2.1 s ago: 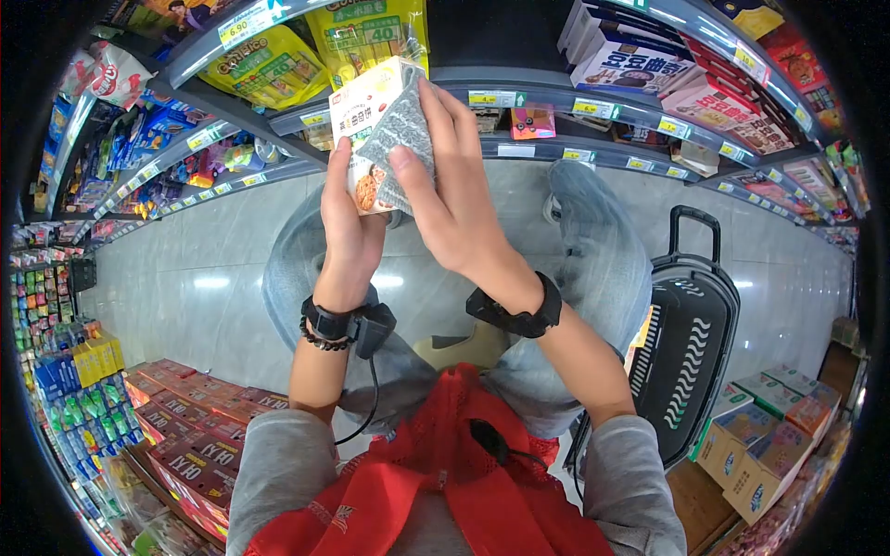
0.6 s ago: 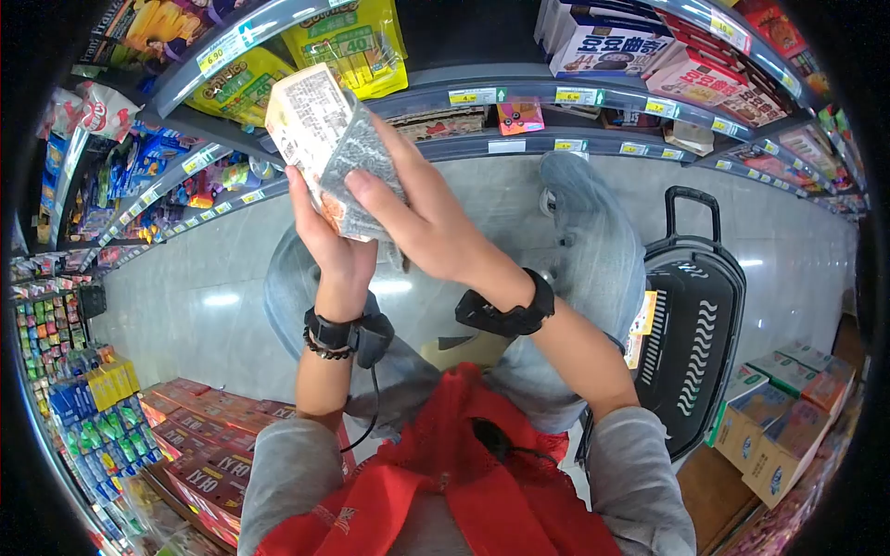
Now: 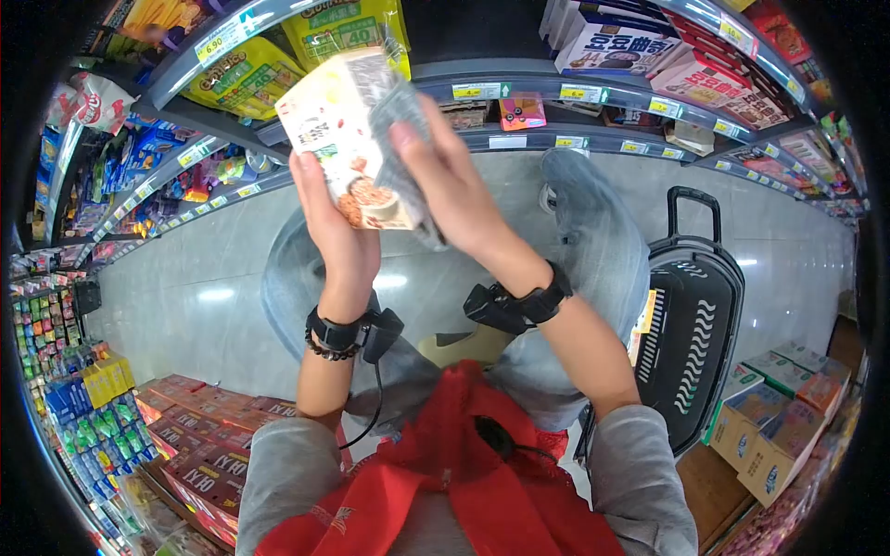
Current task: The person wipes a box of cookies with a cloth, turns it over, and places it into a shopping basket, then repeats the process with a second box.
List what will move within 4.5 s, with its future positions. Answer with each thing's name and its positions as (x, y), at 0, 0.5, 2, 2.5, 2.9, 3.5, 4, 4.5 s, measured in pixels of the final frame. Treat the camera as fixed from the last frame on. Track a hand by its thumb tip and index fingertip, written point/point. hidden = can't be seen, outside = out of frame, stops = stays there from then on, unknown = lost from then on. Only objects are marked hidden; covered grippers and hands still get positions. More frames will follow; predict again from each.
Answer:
small cream cookie box: (348, 139) (425, 203) (307, 150) (385, 131) (344, 167) (345, 158) (310, 149) (386, 172)
gray striped cloth: (403, 153) (446, 105) (326, 193) (333, 181) (378, 145) (441, 128) (395, 194) (444, 133)
left hand: (305, 158)/(325, 132) (377, 163)/(407, 151) (307, 175)/(333, 143) (358, 183)/(374, 155) (293, 185)/(324, 133) (279, 200)/(303, 142) (279, 184)/(248, 153) (396, 241)/(313, 158)
right hand: (395, 128)/(379, 105) (473, 84)/(435, 115) (330, 227)/(340, 123) (329, 226)/(338, 125) (361, 186)/(402, 84) (474, 97)/(453, 71) (447, 105)/(374, 95) (458, 114)/(413, 119)

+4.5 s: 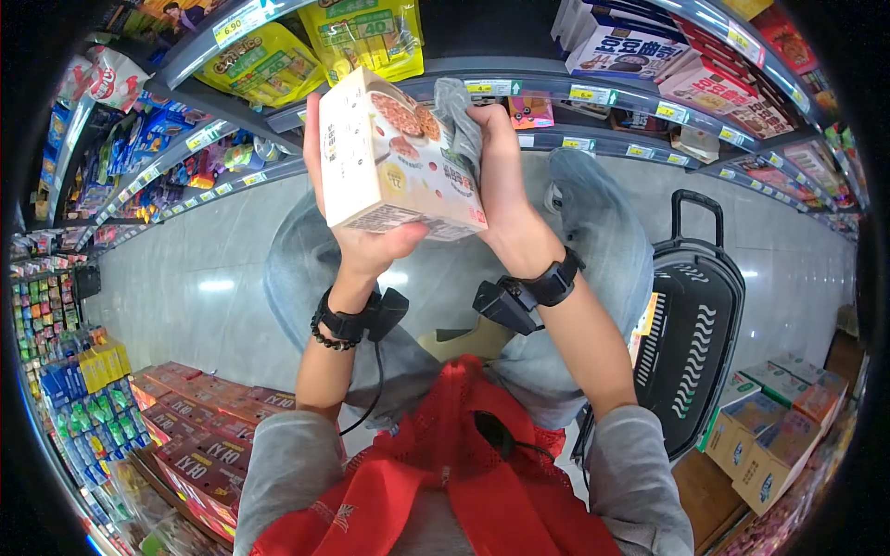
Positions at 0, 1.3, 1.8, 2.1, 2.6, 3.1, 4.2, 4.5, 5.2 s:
small cream cookie box: (398, 158) (596, 213) (665, 392) (649, 376) (626, 355) (628, 366) (628, 366) hidden hidden
gray striped cloth: (458, 122) (652, 256) (666, 419) (656, 412) (624, 398) (702, 309) (495, 37) (428, 70) (423, 82)
white and blue cookie box: (626, 53) (626, 53) (626, 53) (626, 53) (626, 53) (626, 53) (527, 111) (465, 68) (466, 136)
left hand: (408, 223)/(327, 140) (463, 267)/(537, 165) (571, 320)/(591, 286) (544, 260)/(552, 238) (543, 268)/(553, 250) (550, 232)/(571, 221) (478, 152)/(483, 121) (437, 107)/(447, 85) (447, 190)/(454, 143)
right hand: (473, 104)/(427, 108) (588, 291)/(685, 199) (673, 388)/(699, 375) (666, 383)/(670, 378) (639, 364)/(645, 369) (690, 322)/(714, 296) (479, 65)/(446, 11) (412, 93)/(442, 25) (400, 109)/(423, 22)

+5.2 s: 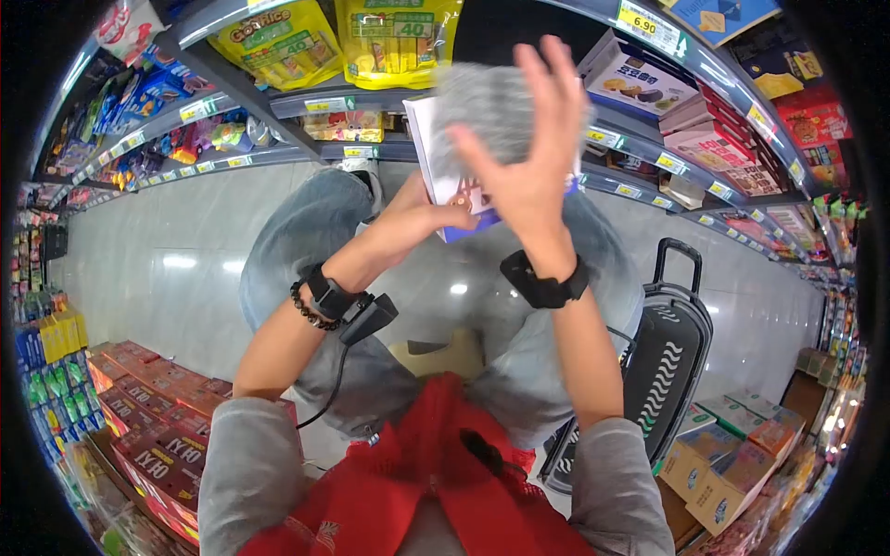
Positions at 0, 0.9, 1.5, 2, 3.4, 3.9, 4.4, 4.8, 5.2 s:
gray striped cloth: (489, 114) (410, 128) (483, 107) (461, 133) (567, 74) (554, 102) (553, 121) (405, 137) (456, 122)
white and blue cookie box: (480, 160) (491, 115) (453, 106) (441, 91) (485, 161) (462, 145) (458, 134) (388, 154) (420, 157)
left hand: (471, 220)/(481, 171) (461, 197)/(464, 159) (426, 141)/(450, 137) (406, 124)/(431, 107) (458, 210)/(451, 141) (410, 133)/(432, 127) (385, 119)/(411, 114) (394, 146)/(392, 120) (380, 136)/(421, 124)
right hand: (454, 134)/(510, 53) (427, 177)/(410, 124) (445, 148)/(483, 83) (421, 171)/(438, 108) (603, 87)/(576, 83) (569, 96)/(539, 104) (564, 96)/(527, 105) (430, 169)/(424, 116) (444, 161)/(463, 95)

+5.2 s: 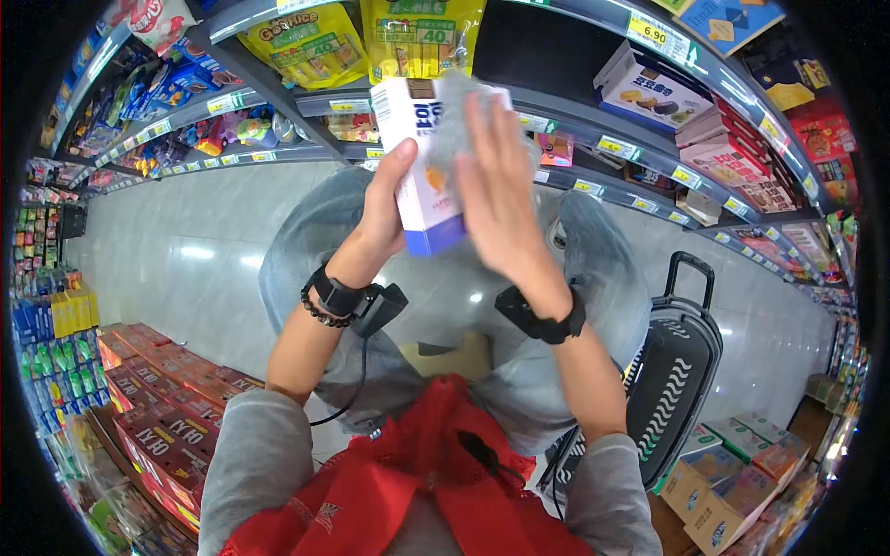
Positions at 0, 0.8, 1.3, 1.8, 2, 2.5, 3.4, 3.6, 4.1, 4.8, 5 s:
gray striped cloth: (470, 125) (507, 88) (507, 108) (558, 86) (560, 85) (556, 89) (596, 124) (472, 225) (429, 245) (570, 98) (551, 99)
white and blue cookie box: (438, 160) (446, 180) (406, 124) (436, 132) (465, 177) (448, 143) (493, 116) (487, 114) (511, 121) (467, 124) (449, 136)
left hand: (398, 135)/(438, 126) (385, 186)/(435, 143) (304, 129)/(374, 88) (334, 117)/(379, 96) (396, 137)/(423, 132) (339, 119)/(386, 100) (430, 137)/(404, 109) (430, 131)/(403, 105) (432, 134)/(367, 66) (333, 117)/(381, 94) (397, 122)/(389, 100)
right hand: (457, 161)/(478, 100) (486, 127)/(520, 64) (466, 136)/(500, 81) (557, 99)/(536, 89) (562, 100)/(545, 79) (565, 111)/(521, 96) (609, 142)/(551, 98) (539, 159)/(484, 130) (531, 150)/(461, 123) (555, 112)/(575, 91) (544, 115)/(555, 89)

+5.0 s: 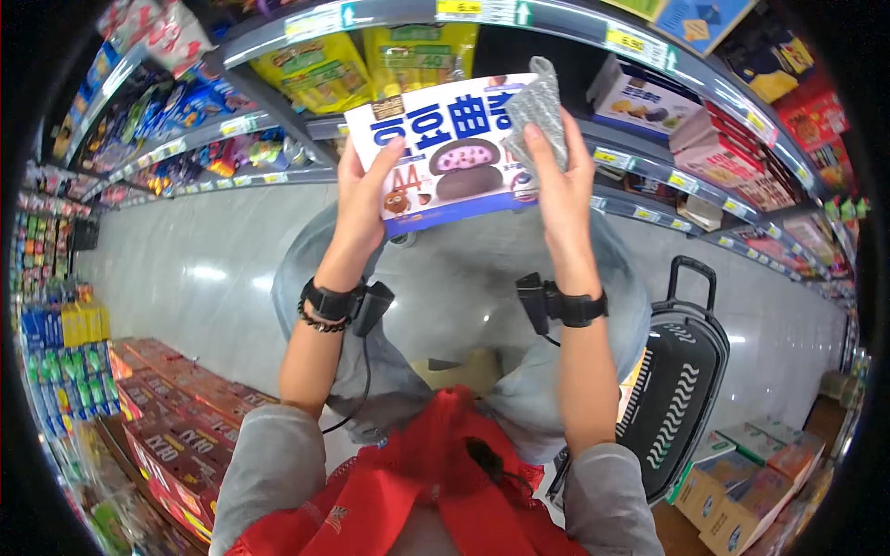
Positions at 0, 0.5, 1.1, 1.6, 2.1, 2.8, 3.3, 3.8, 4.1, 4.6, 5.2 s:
gray striped cloth: (537, 114) (517, 122) (554, 157) (667, 359) (715, 455) (654, 403) (644, 390) (593, 436) stops
white and blue cookie box: (445, 153) (423, 145) (450, 201) (605, 299) (714, 485) (680, 407) (661, 379) (615, 443) (603, 432) stops
left hand: (398, 142)/(391, 122) (368, 141)/(359, 128) (452, 179)/(438, 144) (607, 329)/(615, 308) (670, 424)/(690, 413) (683, 360)/(691, 351) (622, 257)/(627, 251) (613, 273)/(615, 270) (612, 265)/(617, 262) (614, 259)/(618, 258) (609, 256)/(616, 252)
right hand: (530, 129)/(541, 105) (513, 134)/(515, 121) (512, 193)/(538, 142) (668, 360)/(691, 345) (716, 459)/(738, 445) (667, 392)/(679, 387) (644, 395)/(657, 391) (614, 428)/(628, 435) (609, 424)/(606, 427) (609, 433)/(613, 429) (618, 424)/(615, 424)

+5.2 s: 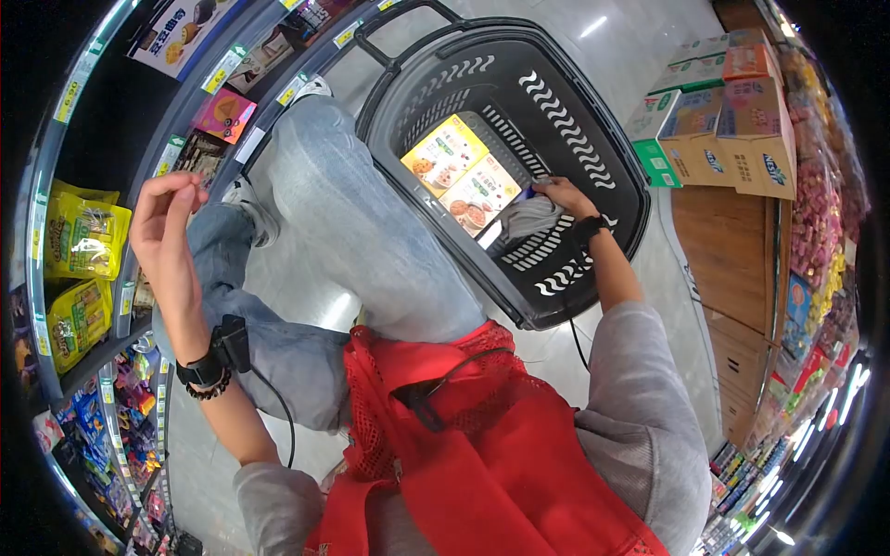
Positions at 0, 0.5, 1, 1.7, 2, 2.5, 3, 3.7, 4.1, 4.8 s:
gray striped cloth: (528, 217) (556, 224) (317, 88) (173, 116) (142, 128) hidden hidden (54, 209) (62, 190) (120, 49)
white and blue cookie box: (182, 29) (182, 29) (182, 29) (152, 68) (113, 125) (95, 164) (84, 204) (116, 156) (59, 196) (78, 189)
left hand: (185, 191)/(187, 179) (189, 189)/(193, 179) (191, 155)/(185, 121) (93, 167)/(97, 156) (86, 191)/(73, 183) (79, 227)/(83, 191) (53, 265)/(63, 214) (73, 285)/(78, 248) (46, 308)/(49, 257) (38, 290)/(43, 237)
right hand: (533, 187)/(535, 188) (551, 197)/(557, 182) (310, 48)/(278, 5) (163, 60)/(140, 47) (114, 100)/(91, 100) unknown

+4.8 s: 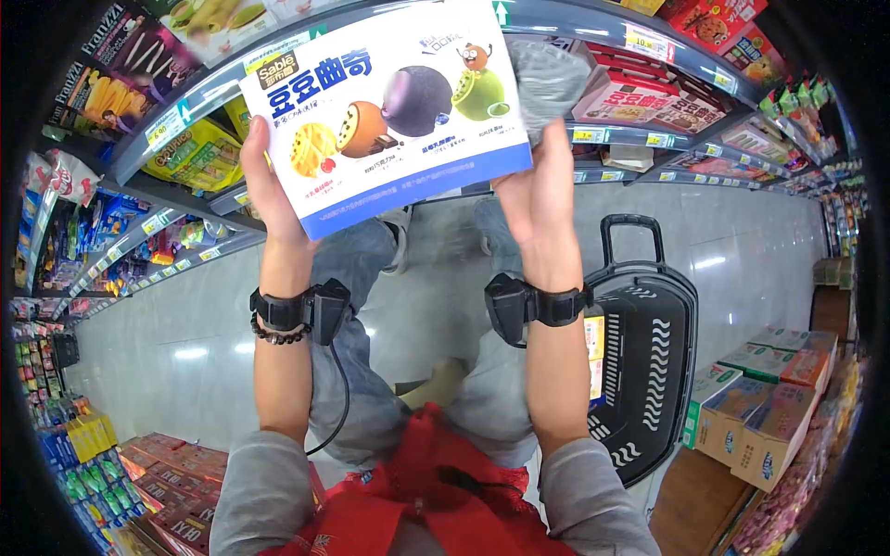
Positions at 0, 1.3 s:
white and blue cookie box: (387, 114) (363, 122)
left hand: (253, 122)/(305, 86) (231, 134)/(273, 98)
right hand: (542, 103)/(500, 84) (549, 102)/(517, 71)

